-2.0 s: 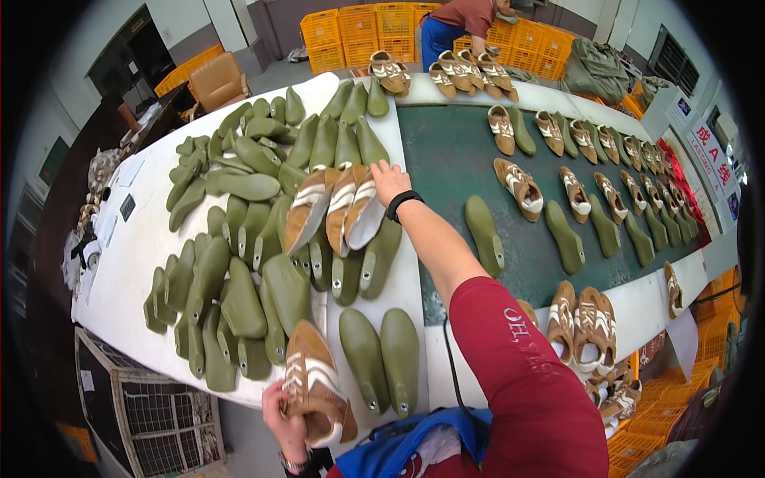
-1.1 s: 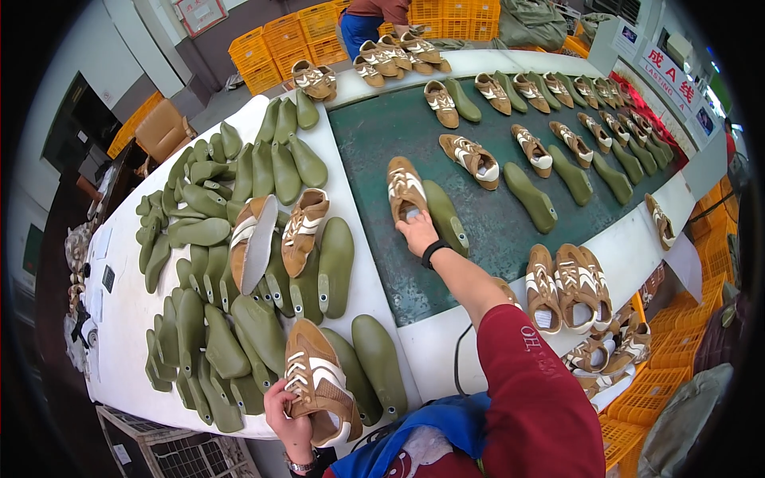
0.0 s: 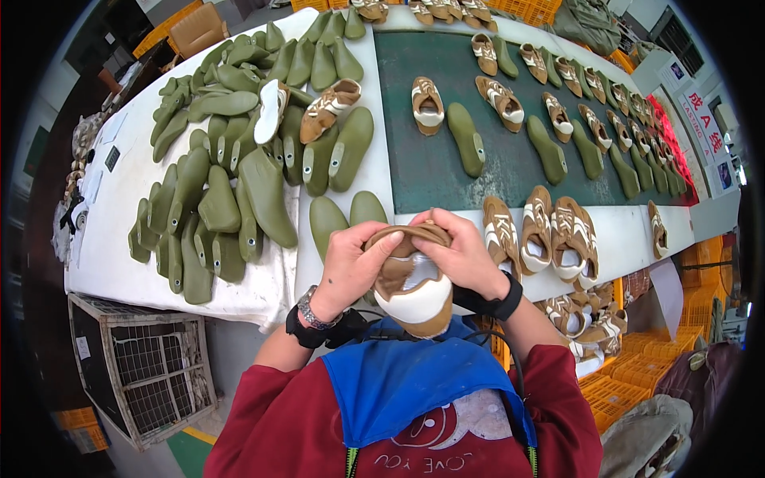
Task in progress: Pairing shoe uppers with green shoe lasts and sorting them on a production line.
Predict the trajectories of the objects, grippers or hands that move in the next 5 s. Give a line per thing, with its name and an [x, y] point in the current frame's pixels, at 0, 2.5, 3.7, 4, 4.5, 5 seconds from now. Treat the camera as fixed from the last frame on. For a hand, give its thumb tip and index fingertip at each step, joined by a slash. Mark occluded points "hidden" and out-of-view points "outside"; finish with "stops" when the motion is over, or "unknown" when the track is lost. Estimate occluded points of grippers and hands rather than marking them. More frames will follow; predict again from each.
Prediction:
brown and white shoe upper: [412, 277] [484, 340] [474, 344] [452, 332] [377, 246] [443, 244]
left hand: [395, 234]/[394, 235] [477, 271]/[489, 287] [468, 277]/[479, 291] [446, 282]/[450, 265] [320, 225]/[385, 207] [362, 194]/[370, 181]
right hand: [413, 239]/[413, 231] [502, 288]/[501, 293] [494, 293]/[493, 297] [474, 286]/[475, 280] [397, 277]/[400, 247] [478, 248]/[475, 224]

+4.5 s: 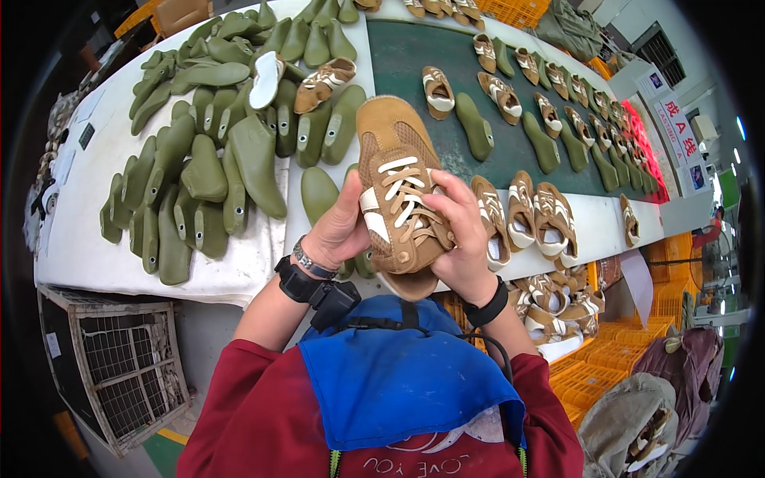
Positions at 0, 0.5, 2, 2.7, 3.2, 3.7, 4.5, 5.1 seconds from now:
brown and white shoe upper: [400, 197] [459, 202] [626, 257] [559, 230] [537, 233] [524, 220] [537, 226] [571, 245]
brown and white shoe upper: hidden hidden hidden hidden hidden [602, 266] [607, 269] [596, 293]
left hand: [348, 169]/[405, 163] [392, 143]/[393, 136] [539, 180]/[531, 166] [565, 250]/[551, 224] [540, 260]/[532, 218] [529, 244]/[518, 201] [541, 253]/[529, 212] [575, 257]/[566, 235]
right hand: [415, 233]/[429, 196] [488, 210]/[484, 189] [633, 291]/[624, 292] [544, 293]/[546, 293] [562, 303]/[568, 307] [615, 299]/[607, 284] [620, 305]/[613, 290] [551, 303]/[557, 275]

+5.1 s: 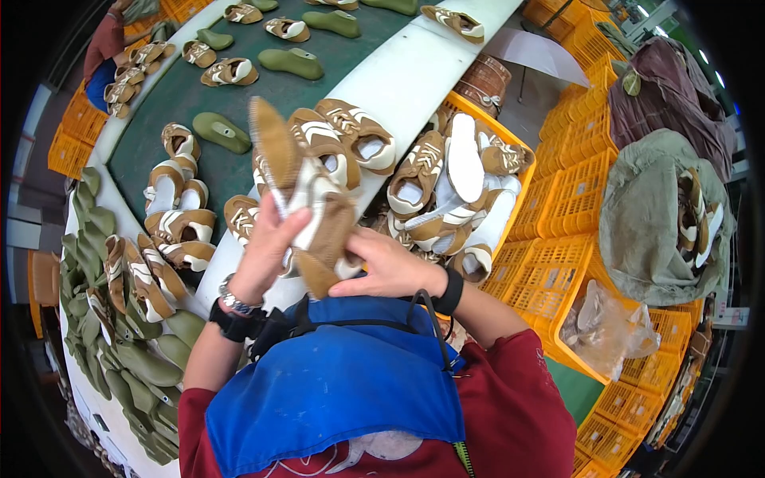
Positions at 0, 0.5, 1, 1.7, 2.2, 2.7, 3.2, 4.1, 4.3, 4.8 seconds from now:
brown and white shoe upper: [301, 197] [439, 188] hidden hidden hidden hidden hidden hidden hidden hidden
bunch of brown shoe uppers: [167, 233] [167, 233] [167, 233] [191, 219] [159, 222] [243, 278] [257, 270] [235, 288] stops
green shoe last: [188, 326] [188, 326] [188, 326] [188, 326] [188, 326] [188, 326] [188, 326] [188, 328] [168, 254] [183, 195]
left hand: [307, 212]/[297, 185] [197, 246]/[180, 232] [158, 289]/[143, 295] [193, 256]/[193, 259] [150, 269]/[142, 260] [212, 323]/[202, 315] [225, 358]/[196, 341] [218, 377]/[193, 364] [212, 377]/[192, 365] [216, 383]/[197, 371]
right hand: [338, 285]/[331, 235] [440, 212]/[450, 206] [158, 152]/[169, 140] [176, 185]/[192, 185] [156, 180]/[167, 189] [220, 230]/[235, 194] [259, 231]/[260, 189] [207, 354]/[207, 345] [174, 274]/[175, 265] [203, 205]/[198, 204]

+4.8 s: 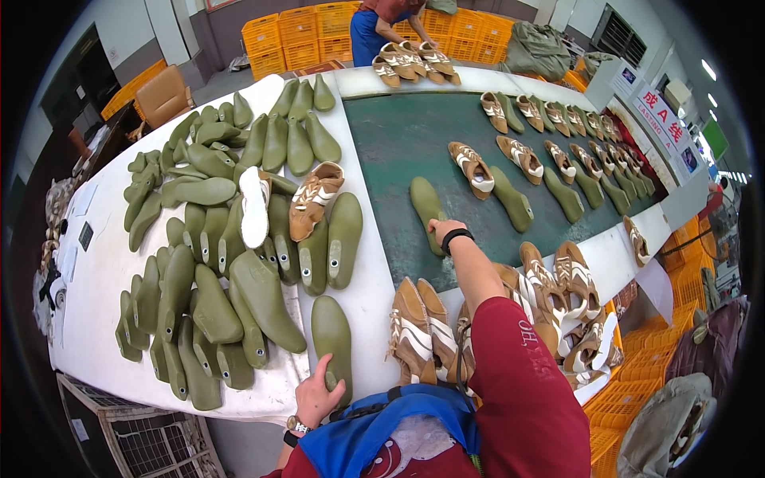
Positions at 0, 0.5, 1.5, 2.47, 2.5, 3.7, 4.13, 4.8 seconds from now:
green shoe last: [428, 210] [452, 207] stops
brown and white shoe upper: [314, 200] [314, 200] [345, 315] [357, 367] [359, 368] [349, 370] [365, 303] [415, 168]
left hand: [342, 382]/[327, 357] [343, 373]/[328, 347] [341, 381]/[291, 341] [330, 374]/[322, 347] [327, 371]/[324, 345] [322, 352]/[322, 345] [334, 364]/[316, 342] [350, 387]/[330, 355]
right hand: [441, 236]/[432, 229] [389, 230]/[383, 227] [340, 294]/[346, 274] [359, 375]/[359, 369] [364, 371]/[364, 364] [376, 420]/[357, 398] [404, 358]/[401, 335] [421, 194]/[425, 181]

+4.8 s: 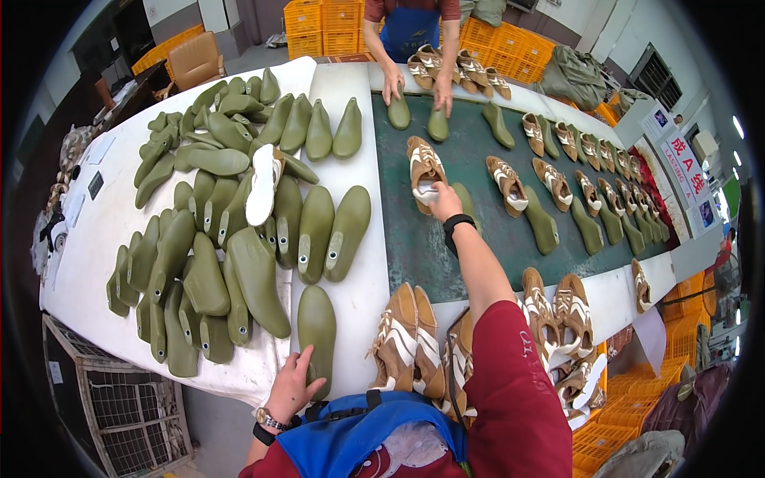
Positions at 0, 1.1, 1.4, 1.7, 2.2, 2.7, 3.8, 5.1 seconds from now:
green shoe last: [347, 232] [347, 232] [347, 232] [357, 215] [399, 221] [416, 233] stops
brown and white shoe upper: [396, 338] [396, 338] [396, 338] [396, 338] [396, 338] [396, 338] [373, 325] [417, 348]
left hand: [323, 383]/[308, 348] [322, 380]/[307, 350] [319, 378]/[306, 348] [321, 375]/[308, 345] [319, 375]/[307, 345] [318, 363]/[308, 334] [388, 381]/[379, 368] [409, 371]/[404, 356]
right hand: [428, 201]/[434, 189] [433, 190]/[437, 189] [351, 221]/[354, 207] [351, 247]/[351, 243] [402, 252]/[400, 251] [439, 243]/[428, 228] [498, 359]/[505, 341] [452, 374]/[435, 364]

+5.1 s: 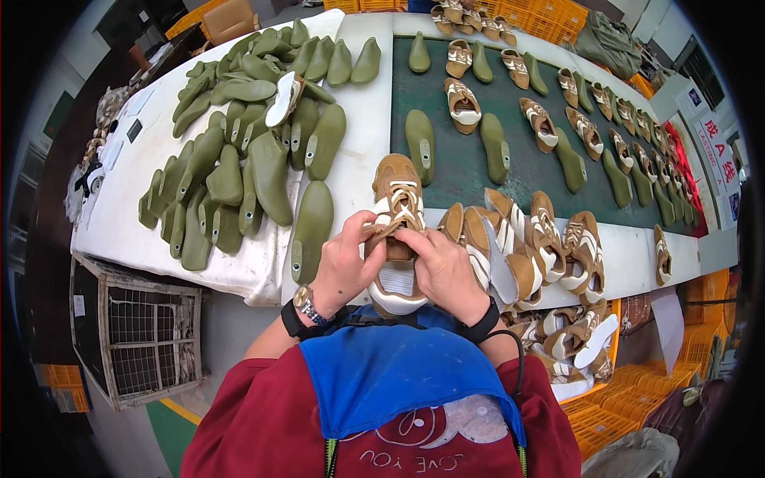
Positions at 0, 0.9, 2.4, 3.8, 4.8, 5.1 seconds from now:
brown and white shoe upper: [397, 229] [402, 226] [390, 149] [424, 106] stops
brown and white shoe upper: [451, 223] [451, 223] [451, 223] [451, 223] [427, 241] [418, 236]
left hand: [379, 240]/[370, 214] [387, 251]/[402, 241] [334, 233]/[318, 202] [323, 250]/[312, 226] [421, 274]/[414, 263] [411, 272]/[403, 253]
right hand: [426, 257]/[404, 234] [428, 255]/[431, 225] [401, 186]/[405, 169] [457, 232]/[450, 212] [478, 277]/[501, 235] [518, 254]/[533, 237]

